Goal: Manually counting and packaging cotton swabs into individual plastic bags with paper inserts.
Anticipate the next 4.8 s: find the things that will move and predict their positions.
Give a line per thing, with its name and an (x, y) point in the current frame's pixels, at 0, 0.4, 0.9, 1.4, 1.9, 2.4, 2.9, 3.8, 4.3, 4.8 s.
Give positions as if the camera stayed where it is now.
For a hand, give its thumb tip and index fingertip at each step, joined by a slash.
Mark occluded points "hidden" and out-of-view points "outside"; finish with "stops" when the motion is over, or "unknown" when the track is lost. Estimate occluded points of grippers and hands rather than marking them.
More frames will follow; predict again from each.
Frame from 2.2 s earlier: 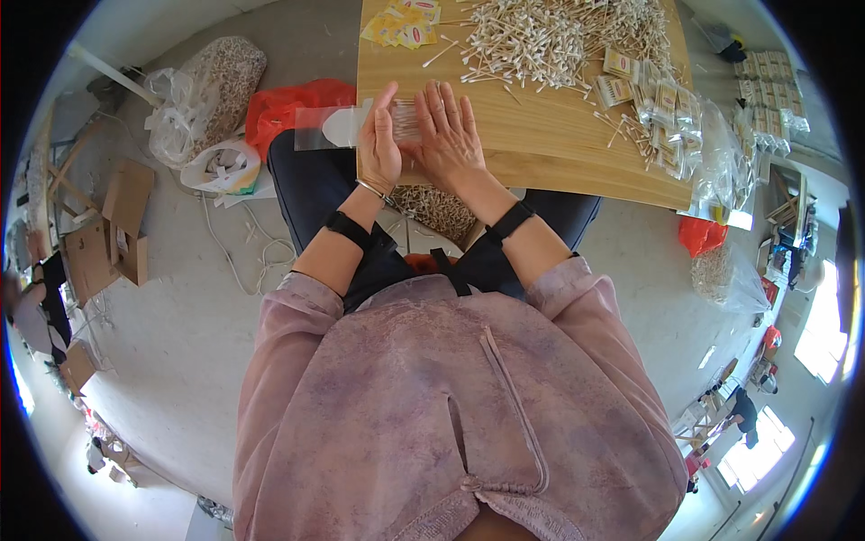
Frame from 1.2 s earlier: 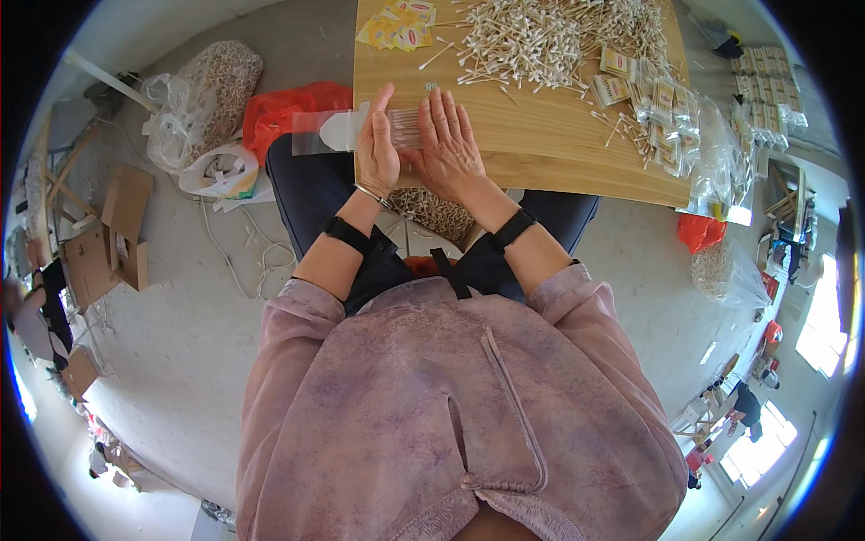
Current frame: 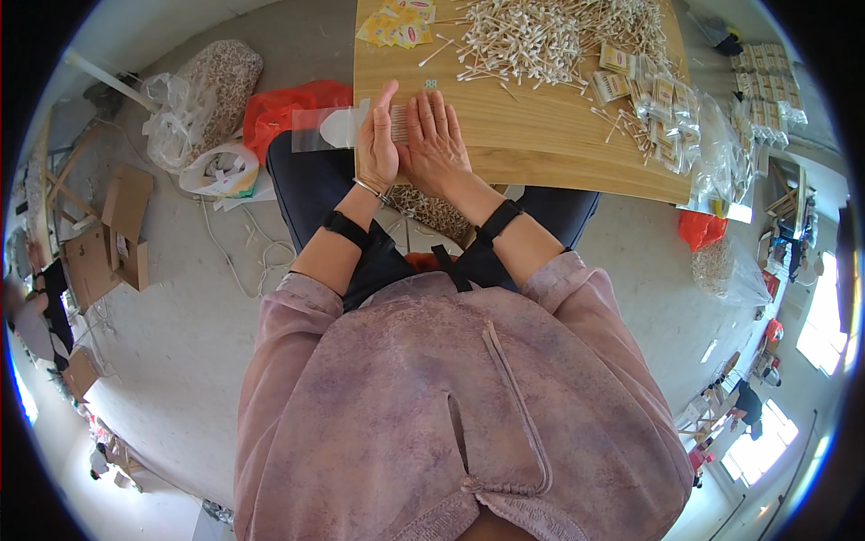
right hand: (394, 146)/(414, 100) (426, 133)/(443, 84) (424, 130)/(424, 122) (420, 139)/(415, 128) (423, 130)/(422, 121) (428, 114)/(429, 109) (427, 121)/(427, 114) (450, 164)/(453, 158) (503, 106)/(507, 103) (480, 101)/(480, 89)

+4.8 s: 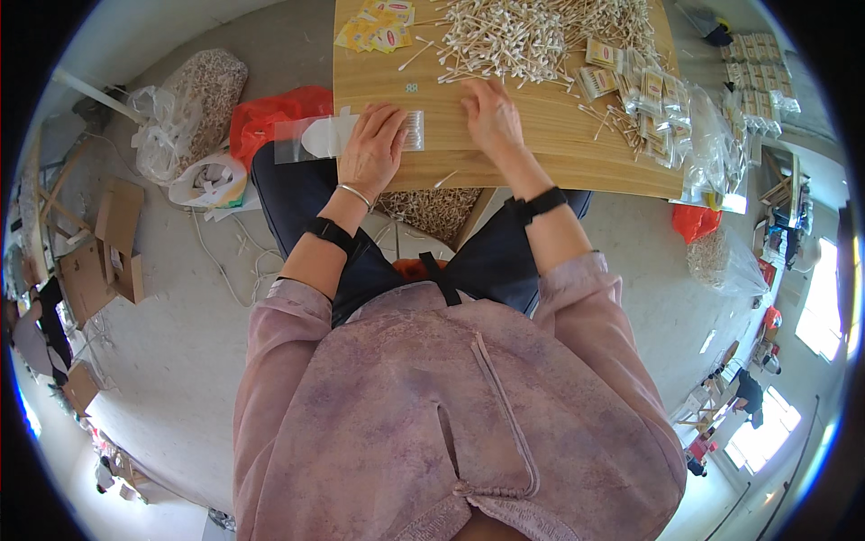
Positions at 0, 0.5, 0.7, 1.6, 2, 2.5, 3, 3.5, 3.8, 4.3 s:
left hand: (402, 129)/(403, 111) (395, 126)/(395, 104) (379, 122)/(378, 91) (401, 125)/(400, 101) (382, 121)/(378, 90) (372, 115)/(373, 89) (367, 120)/(376, 93) (358, 114)/(373, 91) (348, 113)/(371, 89) (373, 125)/(373, 108)
right hand: (464, 102)/(464, 90) (429, 95)/(431, 93) (411, 110)/(405, 105) (436, 92)/(434, 87) (427, 101)/(419, 83) (422, 108)/(419, 83) (417, 107)/(414, 83) (376, 149)/(408, 99) (380, 164)/(405, 104) (383, 162)/(405, 100)

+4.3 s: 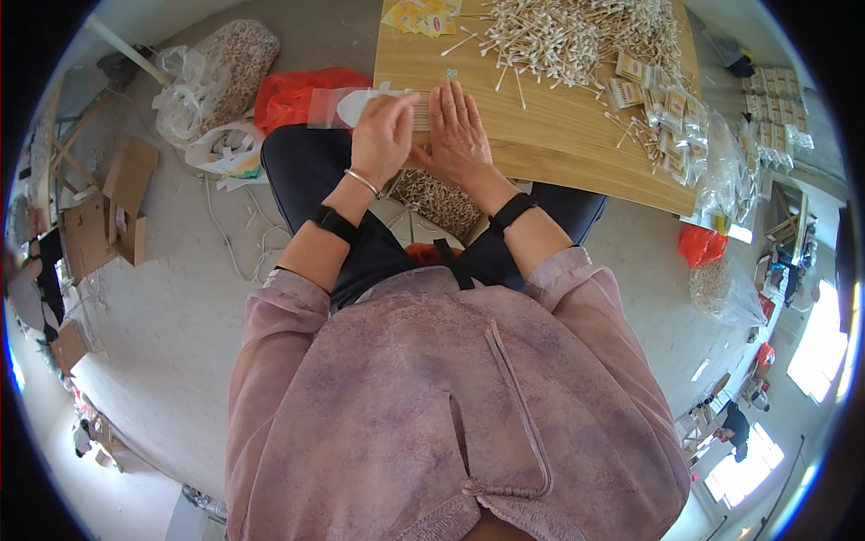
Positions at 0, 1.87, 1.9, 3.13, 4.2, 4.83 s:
left hand: (406, 106)/(406, 90) (432, 140)/(418, 111) (432, 140)/(418, 111) (430, 124)/(418, 97) (410, 86)/(405, 85) (397, 101)/(398, 76)
right hand: (408, 145)/(438, 88) (425, 135)/(436, 88) (425, 135)/(436, 89) (419, 132)/(432, 89) (396, 150)/(434, 91) (401, 145)/(432, 93)

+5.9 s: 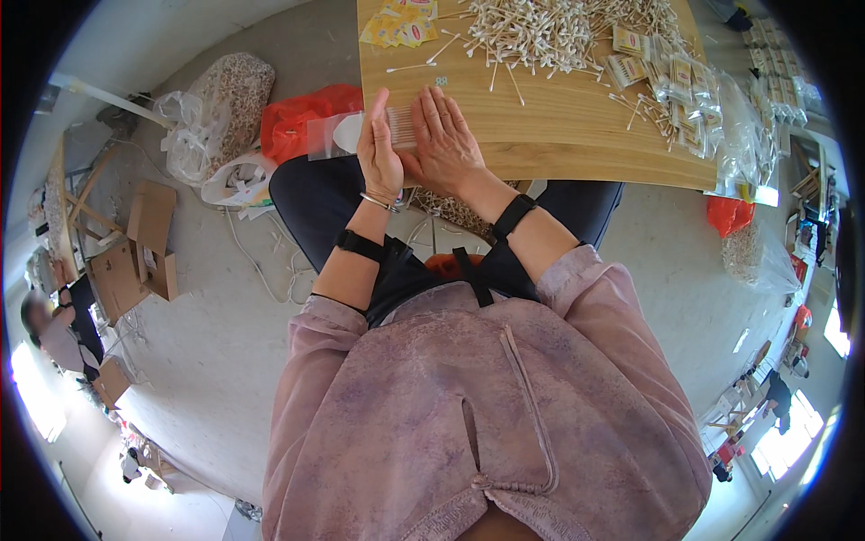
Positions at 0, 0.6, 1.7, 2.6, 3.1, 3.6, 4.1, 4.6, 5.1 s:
aligned bundle of cotton swabs: (407, 128) (406, 129) (393, 129) (376, 131) (366, 133) (366, 129) (370, 130) (376, 136) (377, 137)
small clear plastic bag: (337, 137) (337, 137) (337, 136) (355, 133) (363, 133) (363, 130) (369, 130) (375, 135) (377, 136)
left hand: (376, 117)/(383, 91) (379, 115)/(387, 91) (369, 150)/(370, 105) (327, 120)/(313, 107) (340, 120)/(364, 107) (340, 114)/(369, 113) (352, 114)/(368, 124) (355, 119)/(369, 134) (356, 119)/(370, 133)
right hand: (401, 152)/(421, 99) (399, 151)/(420, 99) (386, 156)/(403, 104) (372, 158)/(384, 105) (365, 159)/(374, 105) (365, 158)/(376, 100) (372, 138)/(376, 90) (436, 42)/(425, 25) (435, 45)/(433, 25)

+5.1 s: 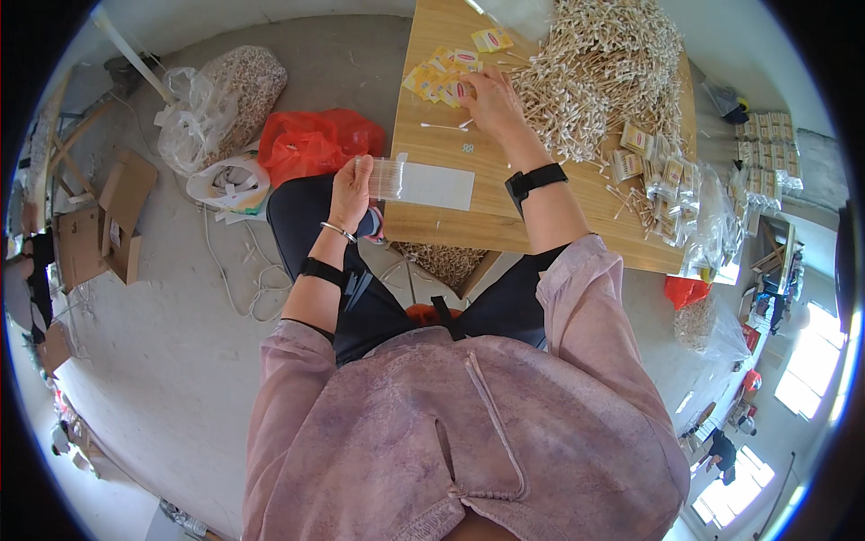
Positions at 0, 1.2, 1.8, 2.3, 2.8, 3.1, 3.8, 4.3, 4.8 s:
aligned bundle of cotton swabs: (384, 179) (390, 170) (395, 168) (393, 169) (392, 170) (390, 169) (389, 169) (367, 172) (367, 172)
small clear plastic bag: (385, 179) (391, 171) (395, 168) (394, 170) (392, 170) (390, 170) (390, 170) (365, 172) (365, 172)
yellow paper insert: (461, 91) (408, 162) (405, 169) (395, 168) (392, 169) (388, 167) (388, 168) (380, 171) (372, 173)
single cotton swab: (443, 127) (443, 127) (443, 127) (443, 127) (443, 127) (443, 127) (443, 127) (456, 161) hidden
left hand: (369, 156)/(376, 173) (373, 147)/(381, 162) (377, 146)/(384, 161) (377, 146)/(383, 161) (376, 145)/(382, 160) (375, 145)/(382, 160) (371, 146)/(377, 157) (416, 163)/(416, 139) (450, 202)/(451, 197)
right hand: (461, 102)/(464, 81) (412, 163)/(420, 162) (411, 165)/(419, 173) (404, 163)/(410, 173) (406, 166)/(413, 174) (397, 164)/(405, 174) (413, 156)/(421, 155) (458, 162)/(459, 157) (497, 139)/(512, 126)

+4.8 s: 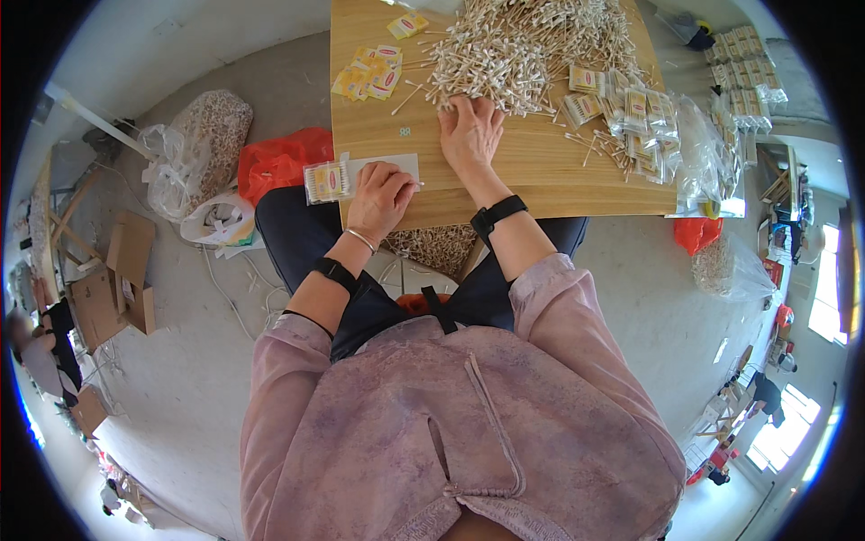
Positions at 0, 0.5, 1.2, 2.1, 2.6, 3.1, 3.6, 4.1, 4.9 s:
left hand: (410, 189)/(409, 184) (408, 184)/(400, 151) (412, 179)/(396, 142) (411, 183)/(407, 162) (413, 178)/(401, 142) (412, 178)/(398, 144) (414, 179)/(397, 143) (413, 180)/(392, 139) (415, 178)/(402, 141)
right hand: (444, 118)/(455, 101) (418, 158)/(415, 144) (430, 149)/(422, 141) (426, 126)/(429, 124) (431, 151)/(425, 142) (439, 173)/(440, 165) (445, 159)/(446, 154) (420, 153)/(416, 146) (449, 149)/(439, 139)

